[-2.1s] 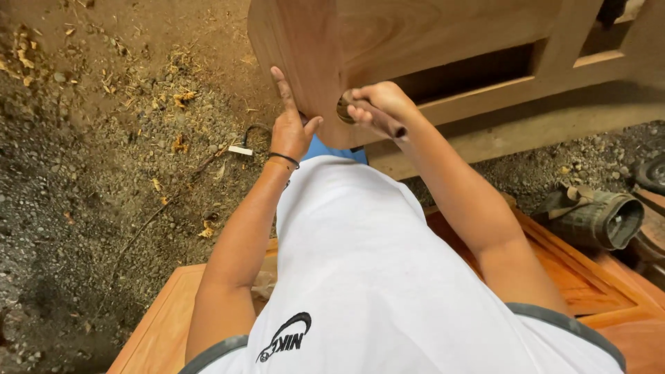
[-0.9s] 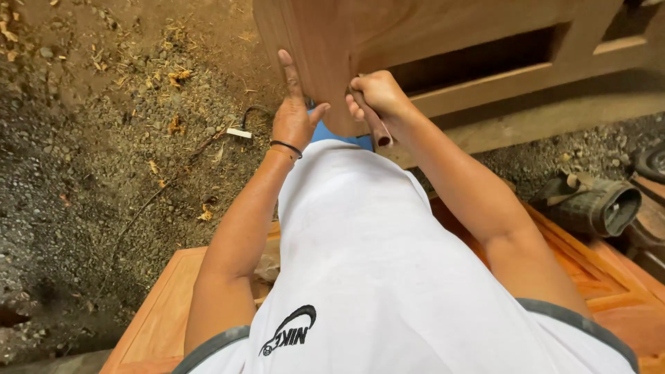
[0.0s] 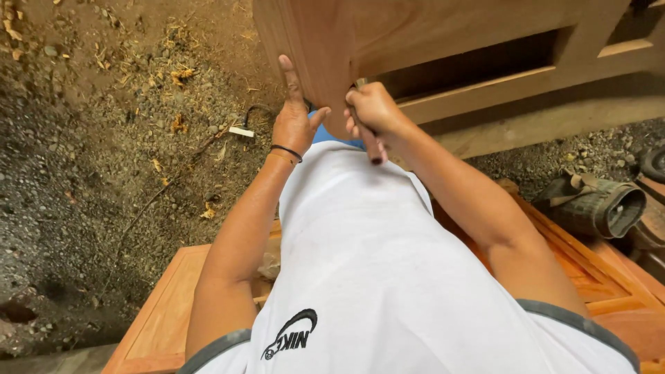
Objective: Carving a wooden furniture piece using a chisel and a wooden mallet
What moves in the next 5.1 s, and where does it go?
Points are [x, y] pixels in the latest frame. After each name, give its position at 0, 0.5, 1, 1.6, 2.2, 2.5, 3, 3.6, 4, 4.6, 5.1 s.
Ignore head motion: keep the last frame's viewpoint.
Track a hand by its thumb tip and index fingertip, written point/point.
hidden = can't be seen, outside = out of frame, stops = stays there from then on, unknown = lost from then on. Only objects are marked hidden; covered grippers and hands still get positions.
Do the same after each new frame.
rolled brown sandpaper tube: [363, 128] [363, 133] [467, 140] [449, 151] [388, 138] [389, 140] [386, 148] [372, 120] [371, 135] [362, 132] [367, 153]
left hand: [328, 111]/[283, 63] [327, 112]/[284, 67] [354, 121]/[360, 111] [365, 140]/[360, 129] [336, 102]/[318, 116] [333, 103]/[317, 117] [332, 103]/[317, 117] [335, 110]/[359, 68] [333, 115]/[382, 63] [341, 89]/[360, 76] [388, 102]/[369, 117]
right hand: [351, 103]/[348, 117] [354, 108]/[350, 123] [449, 129]/[447, 139] [430, 134]/[428, 149] [367, 121]/[363, 123] [367, 123]/[361, 127] [365, 123]/[361, 138] [365, 90]/[357, 97] [370, 101]/[359, 104] [367, 100]/[353, 102] [377, 122]/[382, 109]

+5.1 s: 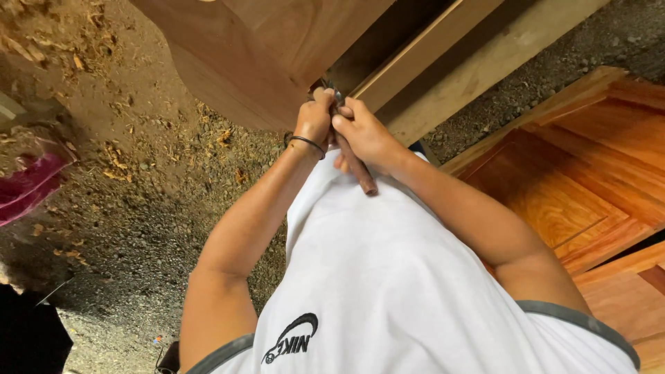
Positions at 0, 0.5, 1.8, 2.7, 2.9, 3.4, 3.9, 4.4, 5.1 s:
rolled brown sandpaper tube: [347, 149] [378, 126] [352, 95] [305, 153] [320, 147] [331, 137] [341, 150] [340, 133] [316, 150]
left hand: [341, 92]/[341, 111] [344, 57]/[358, 71] [333, 50]/[348, 87] [314, 137]/[321, 124] [318, 127]/[335, 125] [337, 117]/[336, 112] [337, 118]/[338, 104] [340, 114]/[337, 105] [341, 100]/[346, 104]
right hand: [334, 119]/[341, 101] [379, 109]/[368, 130] [379, 135]/[395, 136] [410, 89]/[412, 85] [407, 58]/[422, 24] [402, 41]/[416, 2] [403, 36]/[420, 12] stops

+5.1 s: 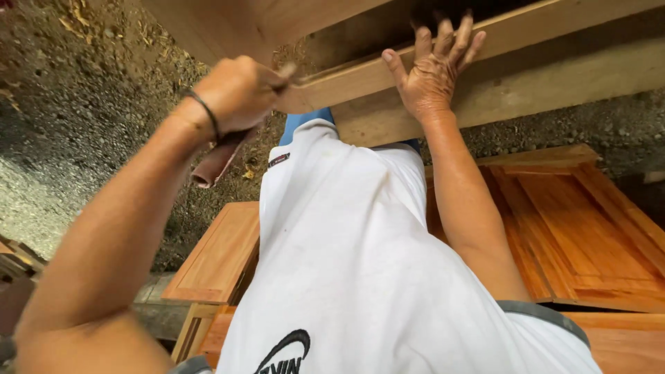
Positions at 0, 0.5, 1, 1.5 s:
rolled brown sandpaper tube: [244, 127] [282, 134] [287, 116] [257, 124]
left hand: [289, 89]/[297, 92] [289, 107]/[301, 89] [294, 97]/[299, 82] [277, 92]/[286, 88]

